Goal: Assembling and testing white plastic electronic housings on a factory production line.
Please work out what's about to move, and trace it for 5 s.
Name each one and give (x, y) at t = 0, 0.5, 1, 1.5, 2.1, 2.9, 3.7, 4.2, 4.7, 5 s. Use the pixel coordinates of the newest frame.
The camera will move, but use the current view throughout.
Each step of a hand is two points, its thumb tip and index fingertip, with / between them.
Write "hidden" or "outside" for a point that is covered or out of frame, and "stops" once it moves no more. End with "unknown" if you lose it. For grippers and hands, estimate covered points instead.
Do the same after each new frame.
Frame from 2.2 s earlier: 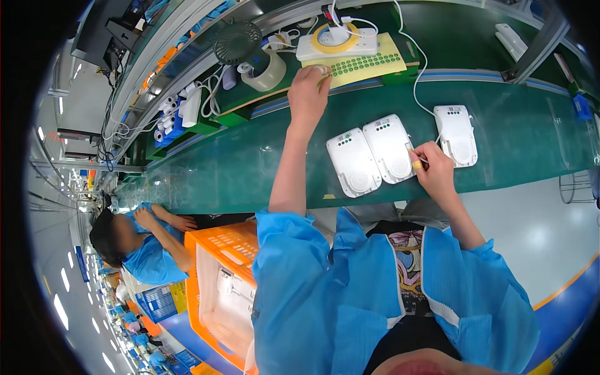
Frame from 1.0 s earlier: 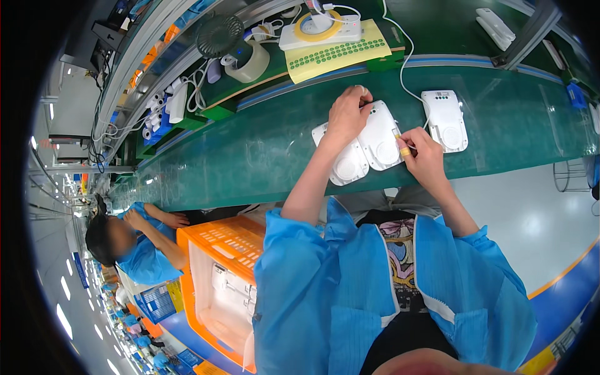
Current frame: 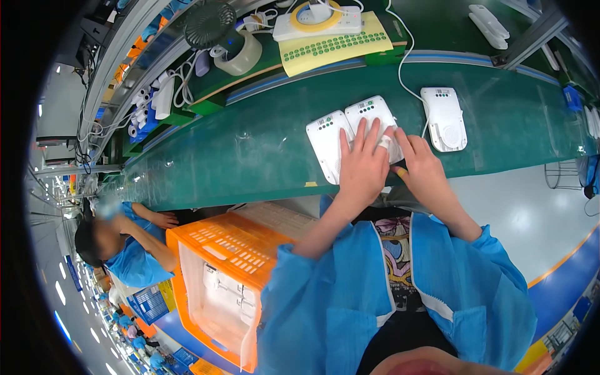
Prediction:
white plastic housing: (327, 143) (316, 140) (260, 144) stops
white plastic housing: (373, 126) (364, 124) (300, 131) stops
white plastic housing: (444, 119) (444, 119) (410, 131) (382, 137) (375, 140) (372, 141) (375, 142) (372, 129) (351, 119) (313, 117)
white test cable: (402, 62) (396, 63) (410, 65) (402, 78) (392, 78) (394, 70) (389, 75) (394, 72) (385, 69) (399, 60)
left hand: (384, 160)/(388, 131) (381, 160)/(381, 131) (366, 152)/(350, 128) (399, 169)/(377, 124) (396, 170)/(372, 128) (312, 58)/(310, 52) (361, 112)/(359, 111) (382, 152)/(388, 129) (373, 141)/(371, 116) (343, 137)/(335, 118)
right hand: (398, 170)/(399, 131) (398, 158)/(397, 136) (414, 114)/(410, 106) (406, 150)/(409, 148) (394, 151)/(402, 152) (393, 150)/(400, 149) (392, 149)/(397, 148) (392, 168)/(396, 142) (376, 159)/(375, 138) (413, 103)/(416, 84)

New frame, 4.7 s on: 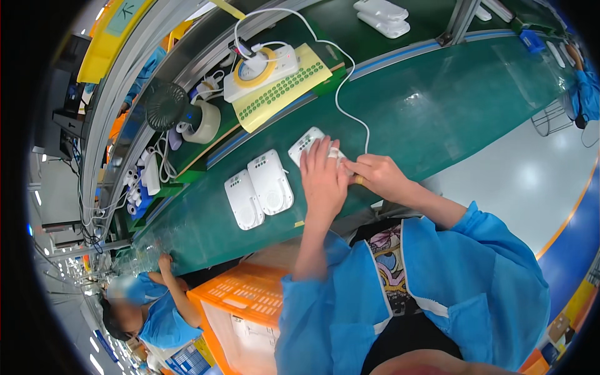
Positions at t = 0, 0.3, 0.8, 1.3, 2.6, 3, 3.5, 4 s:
white plastic housing: (315, 154) (282, 162) (243, 184) (245, 181) (246, 184) (246, 184) (246, 184) hidden
white plastic housing: (382, 10) (382, 10) (382, 10) (362, 17) (320, 165) (324, 167) (327, 168) (330, 170)
white plastic housing: (383, 24) (383, 24) (383, 24) (355, 25) (350, 137) stops
white test cable: (338, 92) (347, 78) (361, 68) (361, 68) (362, 75) (349, 88) (349, 86) (348, 82)
left hand: (345, 166)/(336, 142) (318, 169)/(305, 155) (269, 188)/(268, 175) (271, 185)/(271, 176) (356, 185)/(322, 152) (353, 188)/(313, 156) (355, 188)/(318, 159) (350, 191)/(319, 161)
right hand: (354, 181)/(346, 161) (370, 117)/(369, 97) (382, 36)/(377, 29) (372, 36)/(367, 10) (408, 127)/(408, 115) (375, 150)/(375, 146) (358, 165)/(364, 165) (376, 145)/(377, 136)

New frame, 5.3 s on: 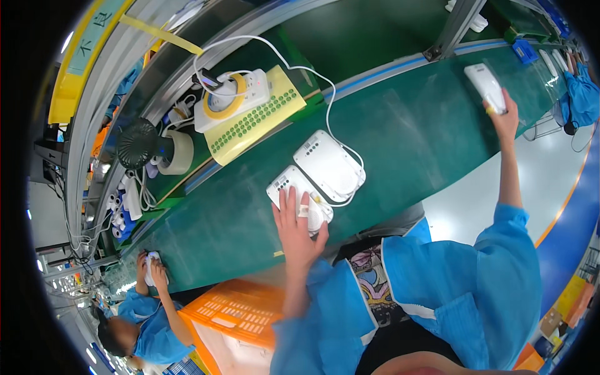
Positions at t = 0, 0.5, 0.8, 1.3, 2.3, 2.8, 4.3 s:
white plastic housing: (486, 88) (356, 135) stops
white plastic housing: hidden hidden (474, 21) (454, 6) (472, 76) (388, 108) (385, 122)
white plastic housing: hidden hidden (471, 28) (450, 12) (466, 81) (383, 116) (426, 104)
white test cable: (329, 109) (329, 109) (329, 109) (329, 109) (329, 109) (329, 109) (341, 97)
left hand: (323, 223)/(306, 194) (342, 221)/(332, 198) (384, 216)/(372, 188) (384, 224)/(369, 201) (383, 206)/(373, 186) (360, 181)/(355, 173) (289, 195)/(286, 188)
right hand: (481, 102)/(499, 89) (439, 107)/(448, 86) (462, 50)/(486, 38) (473, 26)/(476, 15) (467, 87)/(483, 77) (401, 122)/(413, 93) (341, 225)/(328, 201)

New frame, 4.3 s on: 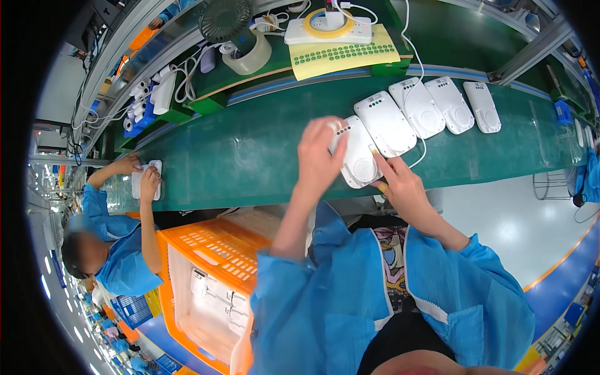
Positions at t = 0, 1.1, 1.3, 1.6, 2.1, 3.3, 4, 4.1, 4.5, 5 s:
white plastic housing: (356, 152) (348, 152) (351, 151) (352, 151) (348, 153) (332, 154) stops
white plastic housing: (385, 124) (385, 124) (385, 124) (385, 124) (385, 124) (373, 143) stops
left hand: (344, 134)/(344, 125) (325, 70)/(321, 66) (333, 114)/(330, 109) (335, 123)/(333, 119) (336, 126)/(332, 117) (379, 179)/(380, 145) (327, 64)/(327, 56) (328, 63)/(328, 55) (328, 66)/(326, 62) (353, 113)/(352, 111)
right hand: (377, 185)/(376, 155) (367, 185)/(372, 153) (368, 184)/(372, 152) (369, 185)/(372, 153) (364, 185)/(365, 160) (398, 153)/(406, 155) (392, 151)/(397, 152) stops

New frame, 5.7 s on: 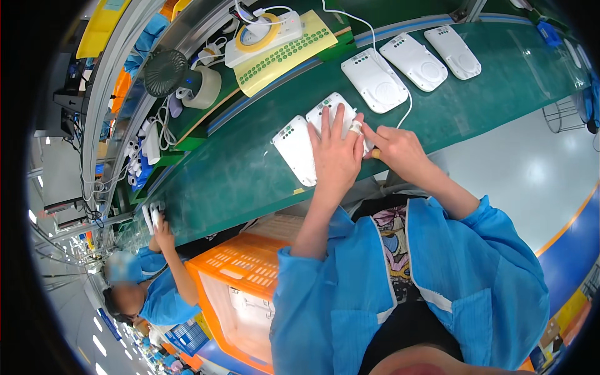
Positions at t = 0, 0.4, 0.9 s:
white plastic housing: (296, 150) (261, 146) (246, 153)
white plastic housing: (336, 120) (303, 125) (273, 133)
white plastic housing: (374, 81) (374, 81) (375, 94)
white test cable: (373, 39) (373, 22) (368, 29)
left hand: (359, 138)/(359, 117) (314, 136)/(317, 124) (387, 126)/(376, 92)
right hand: (368, 157)/(363, 127) (444, 89)/(442, 80) (403, 96)/(404, 93)

